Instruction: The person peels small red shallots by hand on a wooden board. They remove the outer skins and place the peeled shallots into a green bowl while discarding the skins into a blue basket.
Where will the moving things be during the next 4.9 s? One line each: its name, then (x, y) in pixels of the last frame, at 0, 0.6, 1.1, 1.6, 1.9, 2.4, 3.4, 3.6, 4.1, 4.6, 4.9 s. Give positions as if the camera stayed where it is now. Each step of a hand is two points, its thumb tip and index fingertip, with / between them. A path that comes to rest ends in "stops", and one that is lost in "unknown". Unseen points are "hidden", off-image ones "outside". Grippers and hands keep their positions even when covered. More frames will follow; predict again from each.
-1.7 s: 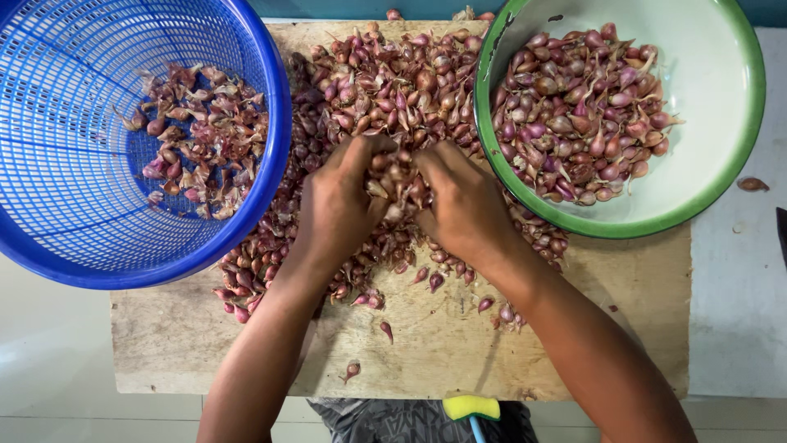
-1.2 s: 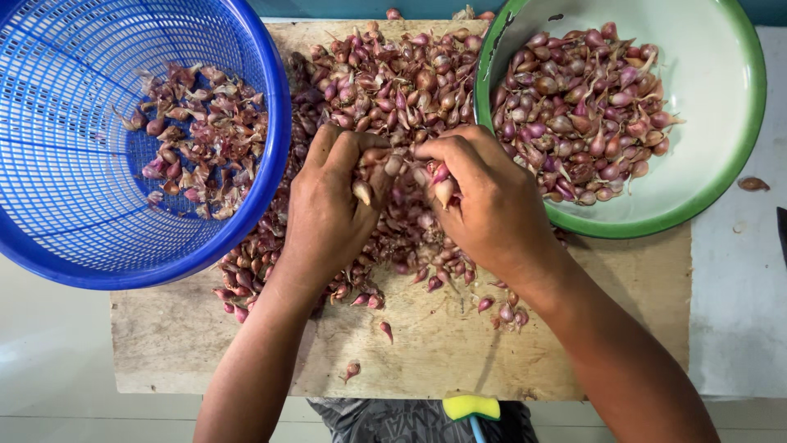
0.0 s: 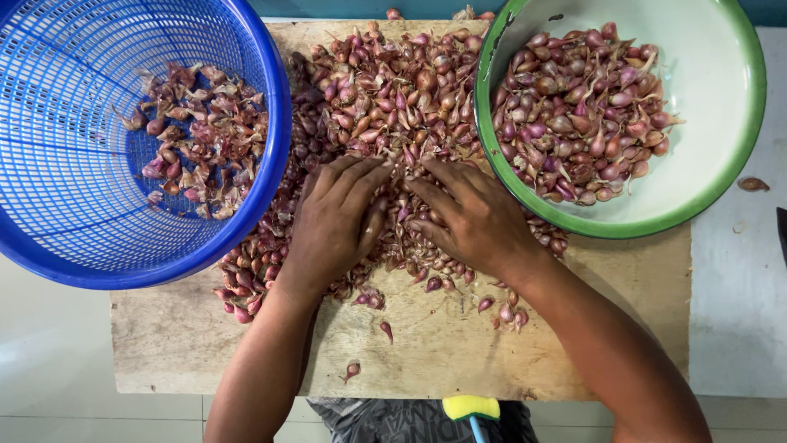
left hand: (380, 203)/(387, 166) (385, 209)/(394, 194) (410, 228)/(402, 193) (405, 226)/(403, 203) (406, 228)/(401, 211) (406, 231)/(408, 215) (404, 233)/(397, 226) (406, 230)/(400, 221) (421, 246)/(413, 214) (432, 253)/(428, 223) (430, 255)/(432, 229)
right hand: (416, 228)/(415, 180) (415, 229)/(419, 198) (430, 210)/(423, 201) (418, 224)/(424, 210) (415, 229)/(422, 210) (423, 231)/(426, 217) (419, 233)/(418, 210) (419, 233)/(424, 212) (418, 247)/(441, 220) (435, 251)/(433, 221) (435, 241)/(435, 221)

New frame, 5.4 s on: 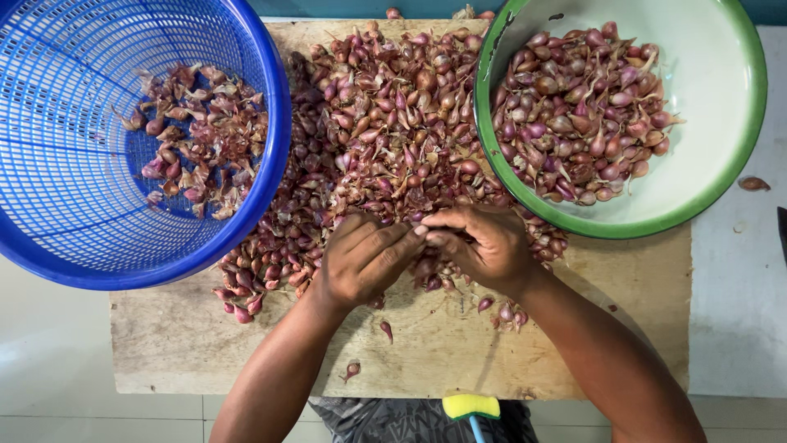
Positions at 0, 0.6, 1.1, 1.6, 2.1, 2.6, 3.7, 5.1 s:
small orange-red shallot: hidden hidden hidden (423, 229) (426, 230) (426, 233) (430, 243) (428, 239)
left hand: (423, 249)/(416, 232) (401, 231)/(399, 219) (408, 231)/(404, 220) (422, 246)/(413, 224) (412, 243)/(415, 225) (423, 250)/(408, 224) (414, 245)/(408, 239) (422, 251)/(417, 235)
right hand: (429, 240)/(431, 222) (402, 297)/(396, 294) (417, 253)/(429, 239) (430, 235)/(438, 225) (429, 240)/(431, 219) (427, 250)/(431, 221) (428, 259)/(434, 234) (429, 252)/(424, 223)

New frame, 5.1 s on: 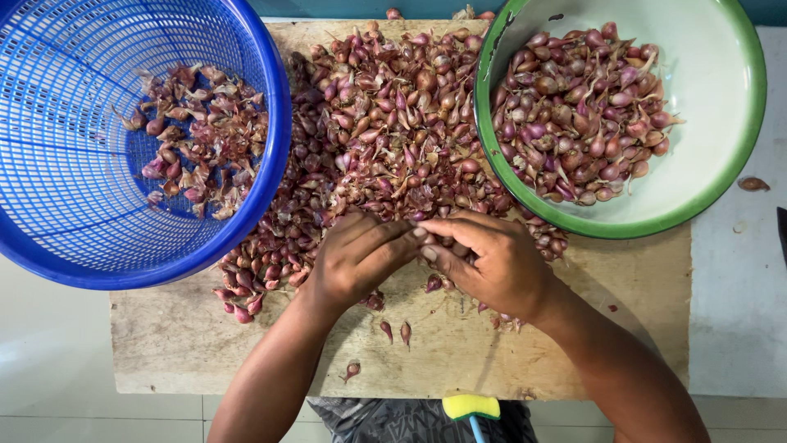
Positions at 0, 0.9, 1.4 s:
small orange-red shallot: (428, 240) (450, 226) hidden
left hand: (422, 252)/(417, 236) (402, 226)/(390, 225) (386, 219)/(375, 217)
right hand: (429, 253)/(424, 224) (440, 240)/(447, 215) (480, 232)/(484, 223)

